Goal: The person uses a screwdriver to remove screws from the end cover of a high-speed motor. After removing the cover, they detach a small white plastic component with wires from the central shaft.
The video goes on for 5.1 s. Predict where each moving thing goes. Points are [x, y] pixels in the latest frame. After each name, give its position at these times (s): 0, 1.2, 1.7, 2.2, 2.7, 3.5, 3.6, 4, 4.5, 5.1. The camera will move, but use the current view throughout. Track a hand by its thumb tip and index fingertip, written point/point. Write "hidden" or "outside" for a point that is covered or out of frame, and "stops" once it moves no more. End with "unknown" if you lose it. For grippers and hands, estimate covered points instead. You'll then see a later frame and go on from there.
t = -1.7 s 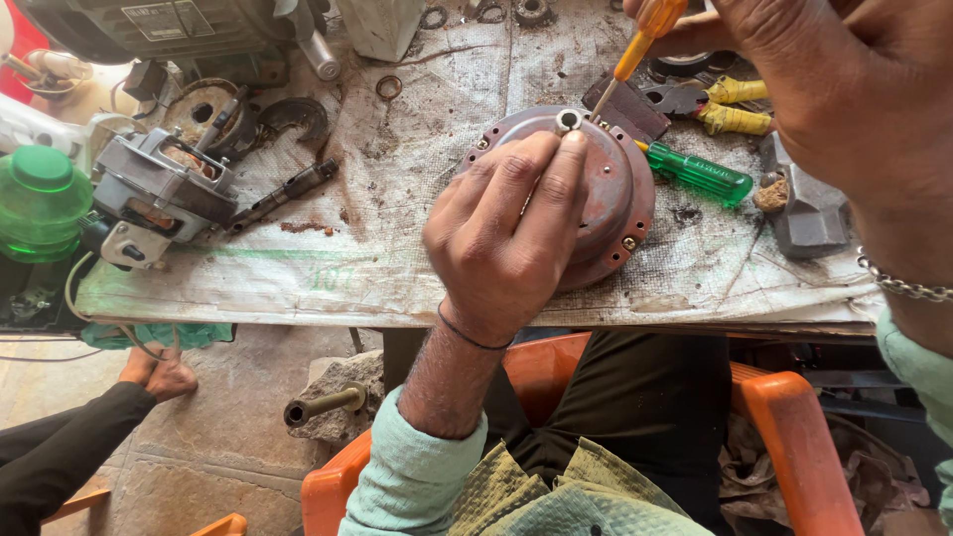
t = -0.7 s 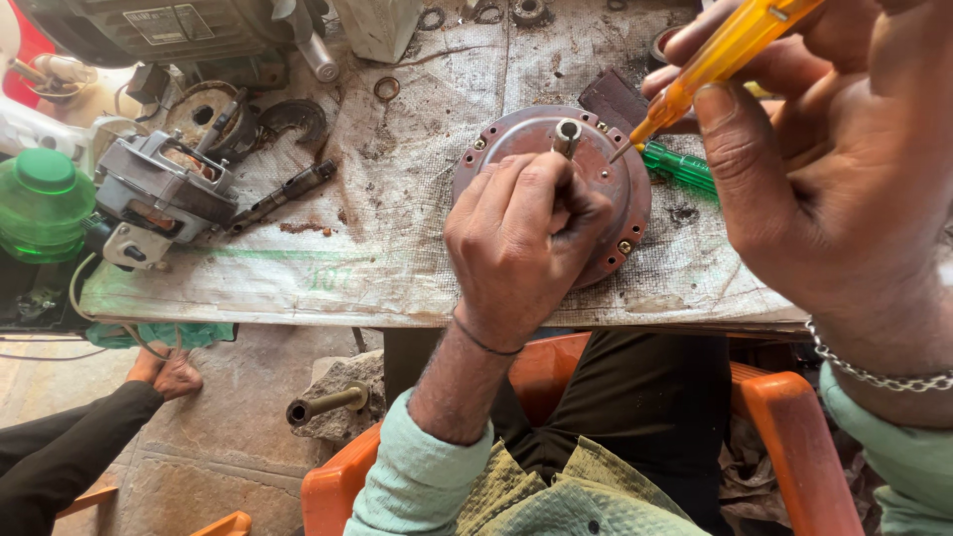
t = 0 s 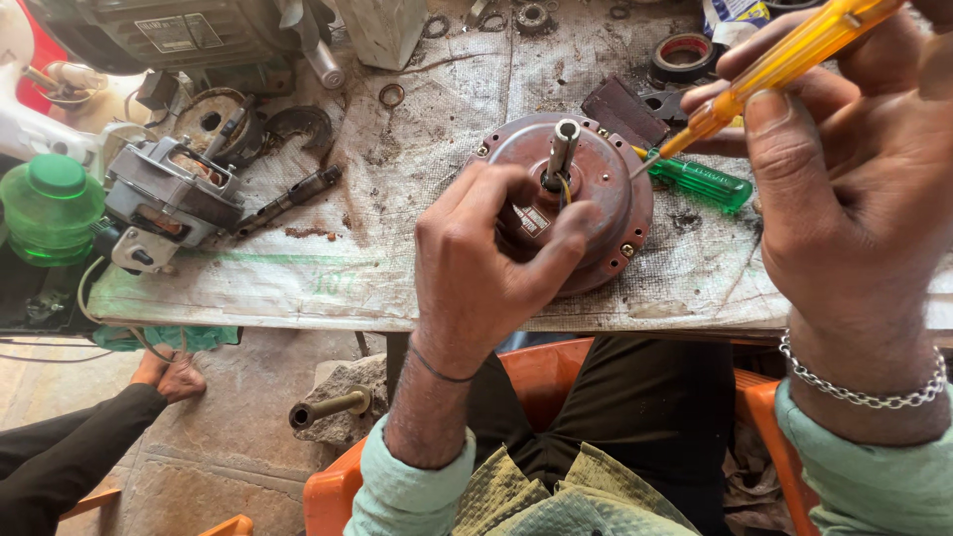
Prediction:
orange-handled screwdriver: [756, 83] [573, 78] [573, 68] [586, 43] [588, 49] [596, 42] [597, 41] [589, 44] [744, 33] [692, 203]
left hand: [575, 222]/[540, 200] [556, 214]/[544, 214] [567, 166]/[559, 119] [562, 163]/[556, 124] [565, 169]/[553, 130] [566, 168]/[558, 128] [566, 172]/[562, 130] [567, 185]/[564, 156] [556, 219]/[569, 189] [582, 221]/[567, 204]
right hand: [767, 98]/[803, 35] [590, 30]/[628, 64] [591, 18]/[623, 52] [620, 24]/[600, 26] [652, 16]/[597, 27] outside/[613, 21] outside/[614, 22] outside/[601, 28] [820, 27]/[759, 18] [681, 215]/[698, 191]

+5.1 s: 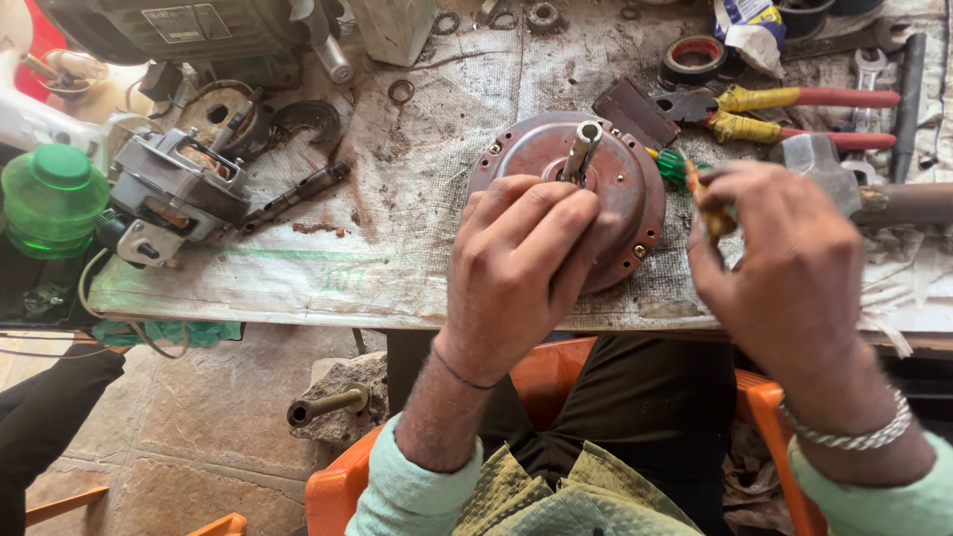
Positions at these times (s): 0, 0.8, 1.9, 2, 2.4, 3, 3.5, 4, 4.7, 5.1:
orange-handled screwdriver: [709, 205] [683, 191] [678, 193] [678, 195] [679, 194] [682, 197] [683, 199] [702, 207] [722, 203] [723, 199]
round maroon fan motor: [569, 199] [572, 189] [572, 189] [572, 189] [579, 194] [593, 200] [573, 201] [576, 201] [574, 188] [576, 189]
left hand: [603, 221]/[590, 204] [566, 228]/[554, 217] [582, 202]/[558, 200] [609, 190]/[563, 189] [597, 142]/[579, 116] [583, 163]/[644, 96] [600, 165]/[569, 124] [596, 165]/[571, 126] [606, 152]/[572, 127] [598, 165]/[575, 126]
right hand: [698, 217]/[716, 193] [694, 212]/[711, 192] [694, 221]/[717, 194] [692, 223]/[715, 195] [692, 222]/[717, 196] [697, 224]/[721, 202] [693, 225]/[718, 204] [700, 229]/[722, 209] [714, 224]/[732, 214] [716, 225]/[732, 215]

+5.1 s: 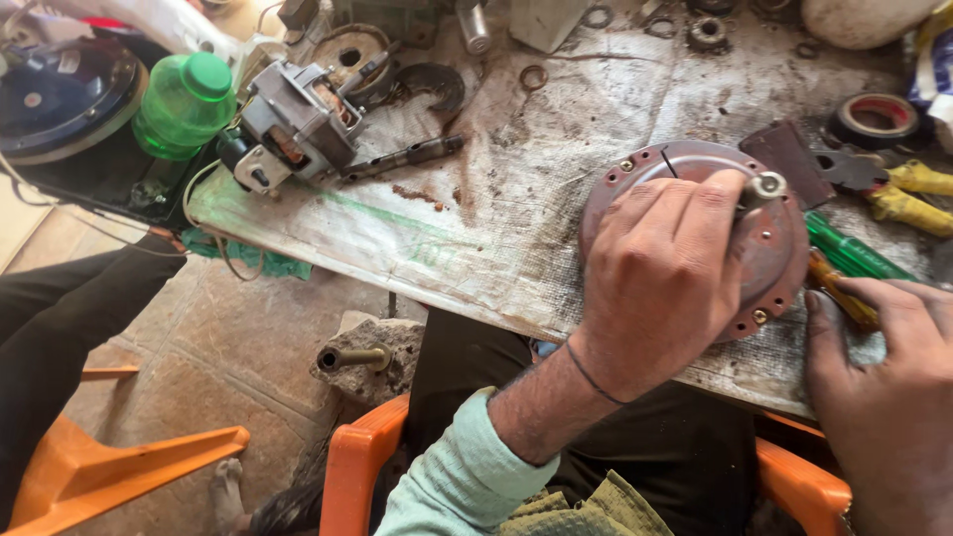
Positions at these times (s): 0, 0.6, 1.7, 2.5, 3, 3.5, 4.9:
orange-handled screwdriver: [840, 289] [832, 293] [811, 277] [812, 280] [821, 290] stops
round maroon fan motor: [695, 241] [699, 249] [702, 266] [693, 268] [686, 269] [686, 271] [689, 262]
left hand: [741, 227]/[733, 181] [703, 240]/[734, 174] [716, 246]/[714, 215] [713, 248]/[697, 218] [705, 249]/[695, 224] [705, 252]/[692, 222] [701, 244]/[686, 212]
right hand: [828, 317]/[852, 312] [818, 312]/[850, 304] [809, 308]/[845, 289] [807, 315]/[845, 286] [812, 312]/[866, 278] [887, 349]/[834, 309] [783, 419]/[753, 387]

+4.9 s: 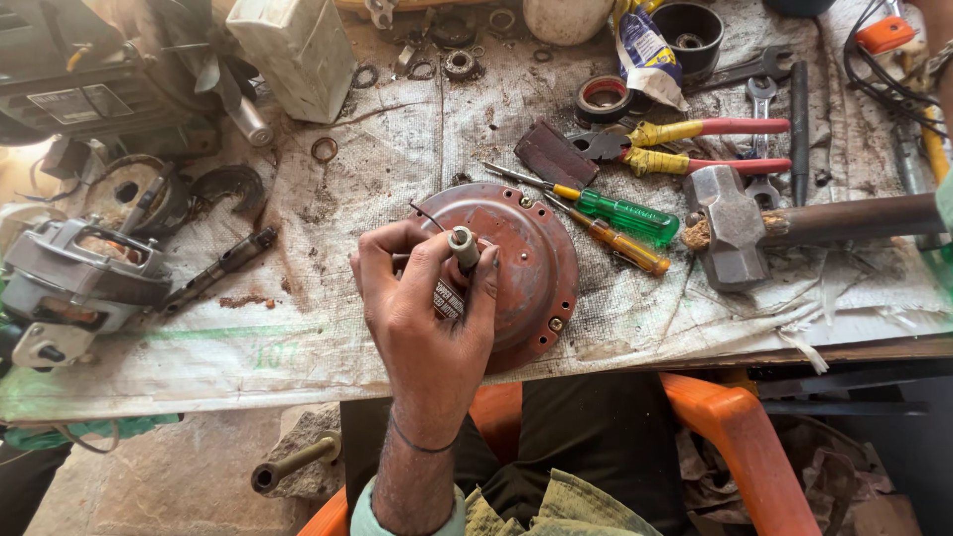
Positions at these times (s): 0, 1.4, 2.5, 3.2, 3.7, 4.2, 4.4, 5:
orange-handled screwdriver: [618, 241] [618, 241] [618, 241] [618, 241] [618, 241] [618, 241] [618, 241] [644, 289]
round maroon fan motor: [488, 274] [478, 290] [467, 290] [468, 287] [466, 288] [475, 293] stops
left hand: [488, 257]/[460, 236] [468, 302]/[450, 226] [463, 297]/[438, 270] [458, 285]/[429, 255] [459, 287]/[434, 258] [468, 283]/[438, 257] [478, 279]/[446, 260] [478, 275]/[446, 262]
right hand: [681, 348]/[650, 330] [626, 229]/[607, 202] [483, 280]/[491, 248] [491, 273]/[486, 250] [482, 280]/[483, 253] [490, 282]/[488, 258] [582, 228]/[592, 212] [616, 295]/[628, 257]

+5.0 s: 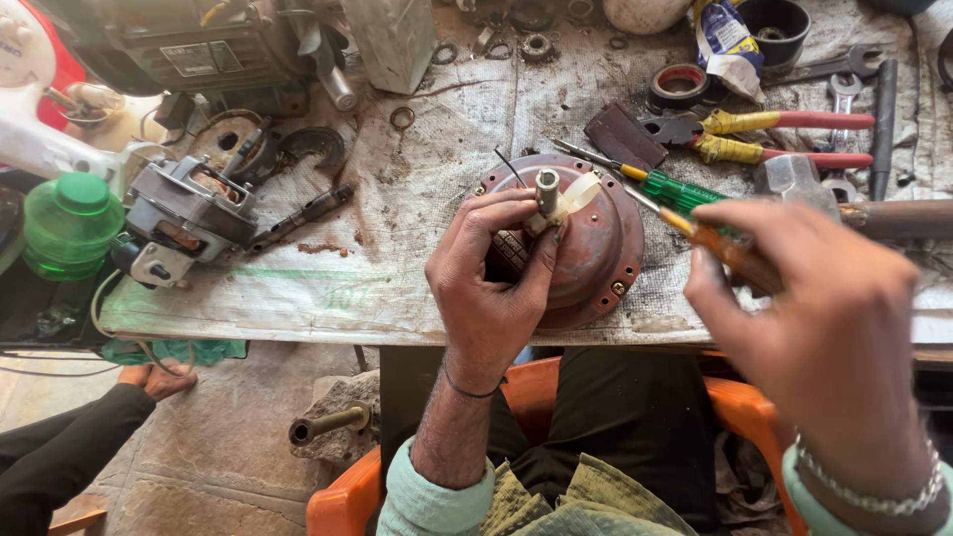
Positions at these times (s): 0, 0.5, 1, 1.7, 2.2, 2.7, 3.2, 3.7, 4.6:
orange-handled screwdriver: [718, 247] [626, 276] [626, 277] [618, 276] [621, 279] [616, 256] [637, 264] [621, 250] [615, 247]
left hand: [557, 226]/[532, 207] [553, 229]/[533, 203] [552, 228]/[531, 205] [550, 229]/[526, 208] [553, 229]/[525, 163] [556, 223]/[543, 175] [560, 222]/[541, 176] [559, 222]/[540, 178] [565, 223]/[541, 170]
right hand: [691, 250]/[706, 214] [618, 292]/[628, 252] [611, 290]/[637, 247] [608, 289]/[630, 251] [606, 295]/[635, 260] [613, 279]/[630, 240] [620, 271]/[625, 236] [610, 260]/[612, 229] [643, 277]/[621, 246]

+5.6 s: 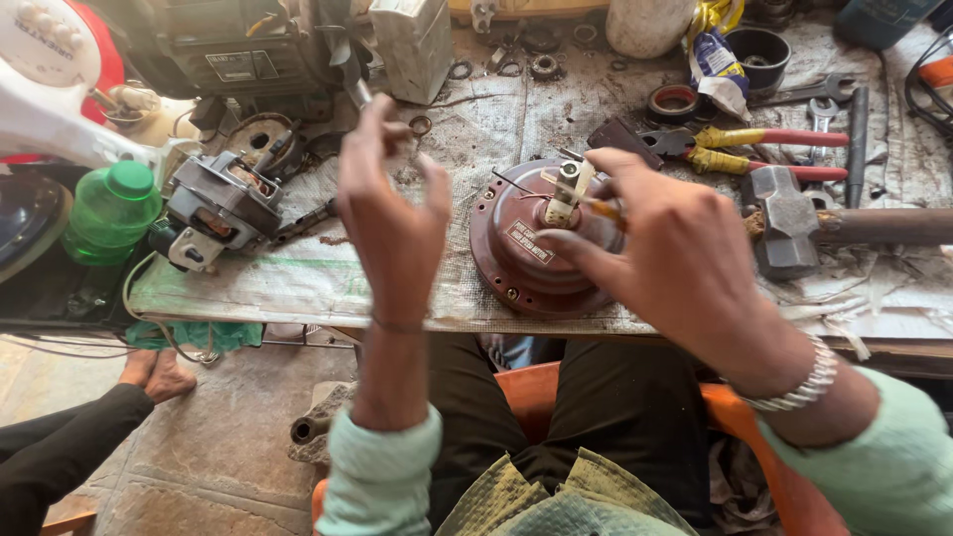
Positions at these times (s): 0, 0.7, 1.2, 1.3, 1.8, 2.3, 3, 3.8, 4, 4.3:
orange-handled screwdriver: [608, 210] [604, 193] [608, 182] [599, 176] [601, 171] [602, 170] [603, 176] [609, 185] [601, 179] [602, 179]
white cylindrical capacitor with wires: [360, 92] [361, 109] [361, 117] [362, 115] [357, 136] [514, 219] [533, 199] [536, 183] stops
left hand: [417, 154]/[384, 97] [378, 99]/[375, 98] [362, 146]/[332, 134] [364, 126]/[341, 94] [377, 156]/[351, 111] [513, 243]/[474, 237] [539, 247]/[520, 217] [522, 318]/[477, 273] [487, 206]/[462, 152] [522, 213]/[538, 138]
right hand: [559, 239]/[598, 160] [585, 212]/[568, 154] [586, 202]/[574, 169] [583, 199]/[569, 163] [589, 203]/[578, 164] stops

